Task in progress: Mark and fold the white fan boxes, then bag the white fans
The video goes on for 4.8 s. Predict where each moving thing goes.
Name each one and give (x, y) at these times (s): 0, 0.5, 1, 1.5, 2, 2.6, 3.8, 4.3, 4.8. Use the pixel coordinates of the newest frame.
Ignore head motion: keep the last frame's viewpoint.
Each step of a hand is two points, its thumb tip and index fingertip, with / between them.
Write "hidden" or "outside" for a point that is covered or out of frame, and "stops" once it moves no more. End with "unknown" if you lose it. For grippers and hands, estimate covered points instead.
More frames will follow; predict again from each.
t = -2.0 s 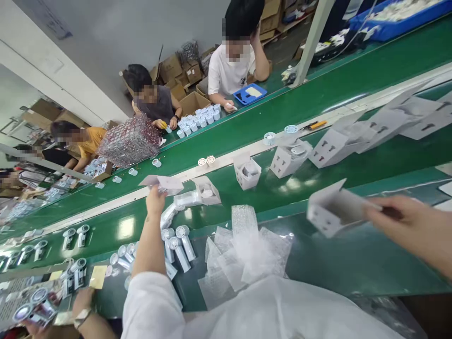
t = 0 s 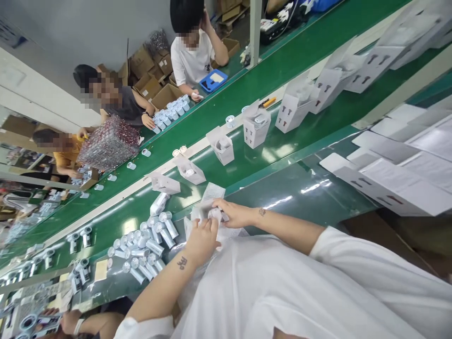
white fan box: (214, 202) (155, 213) (142, 191) (175, 177) stops
white fan box: (346, 175) (341, 187) (270, 191) (221, 204) (235, 200) (237, 195) (149, 197) stops
white fan in bubble bag: (159, 204) (159, 204) (159, 204) (164, 207) (190, 212) (220, 216) hidden hidden hidden
left hand: (214, 237)/(216, 220) (152, 224)/(146, 217) (142, 196)/(140, 193) (174, 197)/(172, 192) (176, 216)/(164, 205) (228, 233)/(223, 210) (128, 231)/(129, 236) (140, 253)/(135, 261) (132, 255)/(134, 254)
right hand: (222, 226)/(208, 210) (323, 145)/(344, 161) (282, 173)/(283, 172) (225, 202)/(223, 199) (225, 207)/(215, 197) (234, 222)/(221, 202) (226, 224)/(226, 217) (198, 241)/(198, 242) (201, 238)/(201, 239)

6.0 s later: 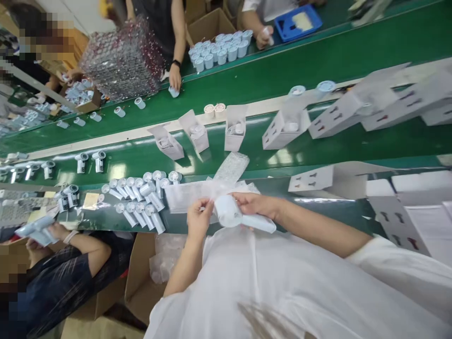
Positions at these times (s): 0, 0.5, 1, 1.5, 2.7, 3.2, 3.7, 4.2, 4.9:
white handheld fan: (242, 217) (249, 217) (255, 212) (266, 211) hidden hidden (269, 197) stops
clear bubble bag: (189, 196) (215, 189) (232, 180) (261, 206) hidden hidden (270, 198) stops
white handheld fan: hidden hidden hidden hidden (285, 186) (273, 187) (275, 215) (284, 226) (387, 205)
clear bubble bag: hidden hidden hidden hidden (244, 162) (239, 193) (246, 185) (254, 195) (391, 206)
left hand: (210, 204)/(210, 204) (223, 199)/(223, 201) (241, 208)/(245, 207) (266, 214)/(269, 220) (254, 145)/(244, 150) (246, 171)/(248, 171) (244, 202)/(252, 198) (271, 212)/(276, 212) (353, 204)/(372, 211)
right hand: (240, 205)/(227, 200) (244, 204)/(237, 203) (255, 198)/(258, 200) (298, 198)/(295, 207) (282, 181)/(278, 182) (277, 185)/(259, 176) (269, 203)/(268, 199) (275, 207)/(283, 211) outside/(437, 182)

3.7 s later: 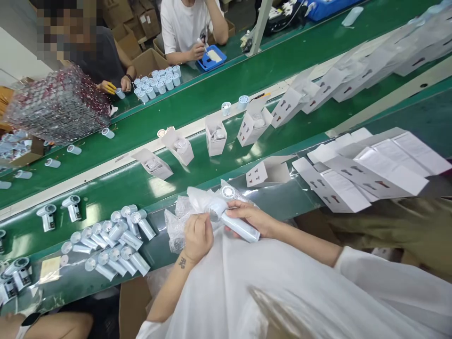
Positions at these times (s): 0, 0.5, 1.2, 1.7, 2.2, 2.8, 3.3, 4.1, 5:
white fan box: (268, 172) (268, 172) (268, 172) (268, 144) (265, 173) (274, 187) (273, 176) (150, 165) (161, 166)
white fan box: hidden hidden hidden hidden hidden hidden hidden (354, 128) (240, 176)
white handheld fan: (233, 220) (244, 227) (293, 190) (300, 181) (284, 145) hidden hidden hidden hidden
clear bubble bag: (203, 202) (213, 207) (295, 190) (302, 182) (285, 146) hidden hidden hidden hidden
left hand: (205, 218)/(210, 213) (227, 220)/(232, 218) (275, 195)/(287, 197) (287, 162)/(270, 161) (257, 134)/(263, 130) (308, 174)/(301, 175) (279, 188)/(277, 181) (155, 173)/(151, 177) (255, 188)/(249, 172)
right hand: (225, 211)/(226, 207) (233, 212)/(240, 213) (325, 166)/(311, 165) (268, 151)/(284, 127) (258, 180)/(269, 160) (267, 191)/(279, 180) (283, 194)/(287, 184) (368, 117)/(373, 122) (263, 180)/(258, 161)

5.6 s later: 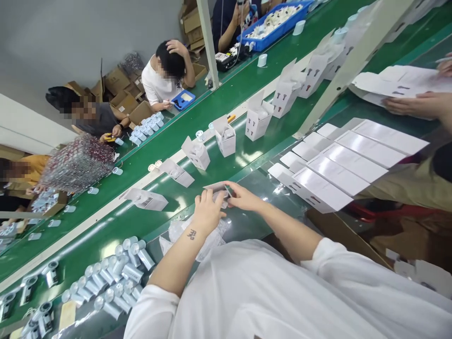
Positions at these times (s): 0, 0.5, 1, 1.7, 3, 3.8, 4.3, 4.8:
white fan box: (219, 193) (175, 219) (148, 205) stops
white handheld fan: hidden hidden (137, 257) (152, 247) (229, 214) (224, 240) (226, 237) (233, 246)
clear bubble bag: hidden hidden hidden hidden (190, 233) (198, 222) (194, 226) (204, 238)
left hand: (224, 209)/(224, 195) (155, 232)/(157, 236) (121, 236)/(123, 231) (158, 249)/(158, 252) (182, 233)/(181, 235) (208, 231)/(211, 231) (211, 245)/(216, 244) (217, 247)/(222, 247)
right hand: (228, 201)/(220, 184) (209, 215)/(205, 208) (207, 249)/(194, 243) (162, 247)/(164, 243) (227, 208)/(221, 215) (219, 233)/(216, 225) (216, 230)/(218, 226) (224, 239)/(229, 236)

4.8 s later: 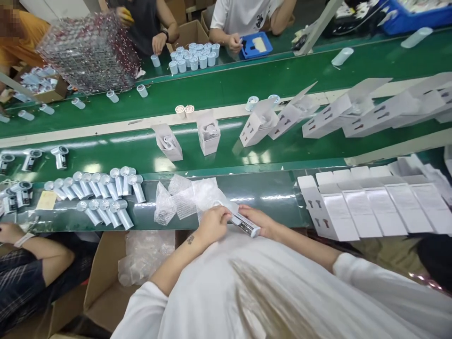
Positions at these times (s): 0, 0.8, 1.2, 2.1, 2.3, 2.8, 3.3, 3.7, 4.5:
white handheld fan: (239, 220) (242, 190) stops
clear bubble bag: (214, 201) (243, 199) (243, 190) stops
white handheld fan: (123, 214) (118, 212) (175, 197) (182, 220) (190, 220) (205, 223) (215, 219) (228, 212) (273, 181)
clear bubble bag: hidden hidden hidden (170, 205) (171, 198) (184, 195) (193, 200) (228, 211) (270, 188)
white handheld fan: (137, 187) (137, 187) (137, 187) (137, 187) (137, 187) (137, 187) (137, 187) (137, 187) (157, 181)
left hand: (225, 214)/(229, 216) (127, 216)/(124, 223) (171, 211)/(174, 219) (160, 213)/(163, 214) (162, 214)/(164, 216) (176, 222)/(182, 220) (200, 222)/(205, 219) (208, 216)/(211, 210) (164, 188)/(166, 196)
right hand: (233, 211)/(239, 210) (237, 192)/(244, 179) (187, 194)/(189, 193) (176, 221)/(174, 212) (182, 217)/(184, 209) (196, 218)/(196, 208) (209, 208)/(211, 207) (247, 211)/(243, 209) (264, 183)/(278, 178)

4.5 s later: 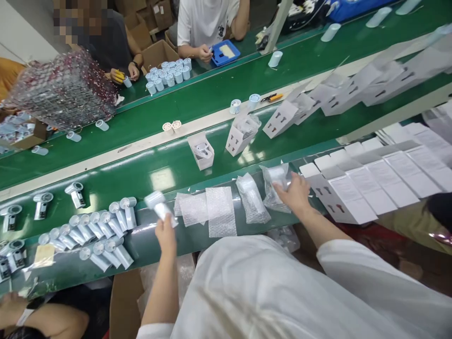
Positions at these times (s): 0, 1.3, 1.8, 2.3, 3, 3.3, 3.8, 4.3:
white handheld fan: (161, 207) (248, 227) (254, 243) (252, 236) (256, 234) (255, 237) (237, 208) (234, 195)
clear bubble bag: (221, 211) (221, 209) (223, 218) (230, 216) (224, 207) (254, 236) (234, 207) (234, 195)
left hand: (170, 214)/(174, 223) (217, 208)/(214, 207) (244, 243)/(252, 242) (237, 228)/(242, 223) (237, 230)/(241, 226) (232, 243)/(236, 240) (158, 238)/(163, 238) (134, 254)/(134, 266)
right hand: (271, 185)/(283, 177) (246, 226)/(237, 218) (239, 227)/(241, 221) (239, 221)/(240, 218) (243, 220)/(248, 222) (269, 238)/(277, 237) (230, 206)/(231, 195) (215, 212)/(215, 205)

